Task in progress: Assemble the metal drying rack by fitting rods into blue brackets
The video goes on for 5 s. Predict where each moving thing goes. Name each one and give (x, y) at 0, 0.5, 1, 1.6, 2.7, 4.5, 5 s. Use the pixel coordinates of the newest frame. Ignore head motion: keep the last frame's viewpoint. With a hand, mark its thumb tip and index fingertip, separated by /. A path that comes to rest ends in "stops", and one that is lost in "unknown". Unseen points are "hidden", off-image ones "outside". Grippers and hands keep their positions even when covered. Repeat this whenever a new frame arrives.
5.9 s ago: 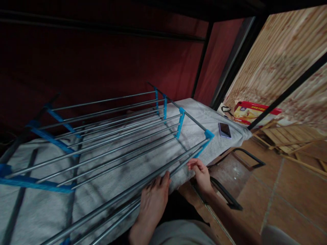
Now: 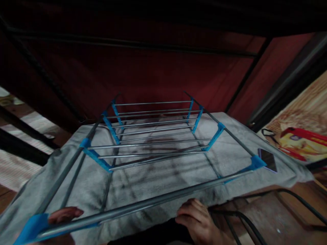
metal drying rack with blue brackets: hidden hidden (160, 141) (156, 135) (157, 135) (159, 141) (163, 143)
right hand: (186, 220)/(176, 222) (203, 166)/(198, 162) unknown

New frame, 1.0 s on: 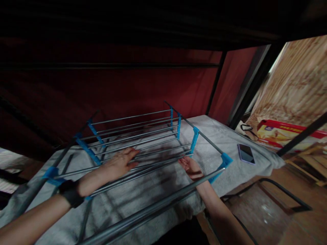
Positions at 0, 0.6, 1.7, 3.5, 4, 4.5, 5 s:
metal drying rack with blue brackets: (141, 155) (137, 149) (138, 149) (141, 155) (143, 156) (138, 163) (140, 161)
left hand: (137, 163)/(140, 154) (158, 147)/(160, 147) (160, 149)/(163, 147) (164, 151)/(166, 148) (145, 162)/(152, 148) (55, 150)/(61, 151) (68, 163)/(76, 170)

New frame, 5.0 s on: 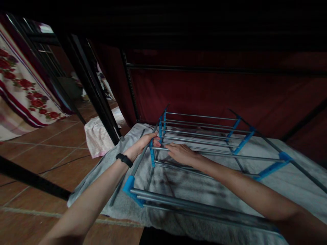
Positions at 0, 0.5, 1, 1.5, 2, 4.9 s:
right hand: (169, 152)/(165, 151) (167, 147)/(166, 147) (168, 147)/(165, 146) (168, 148)/(165, 146) (169, 149)/(167, 147) (181, 152)/(177, 149)

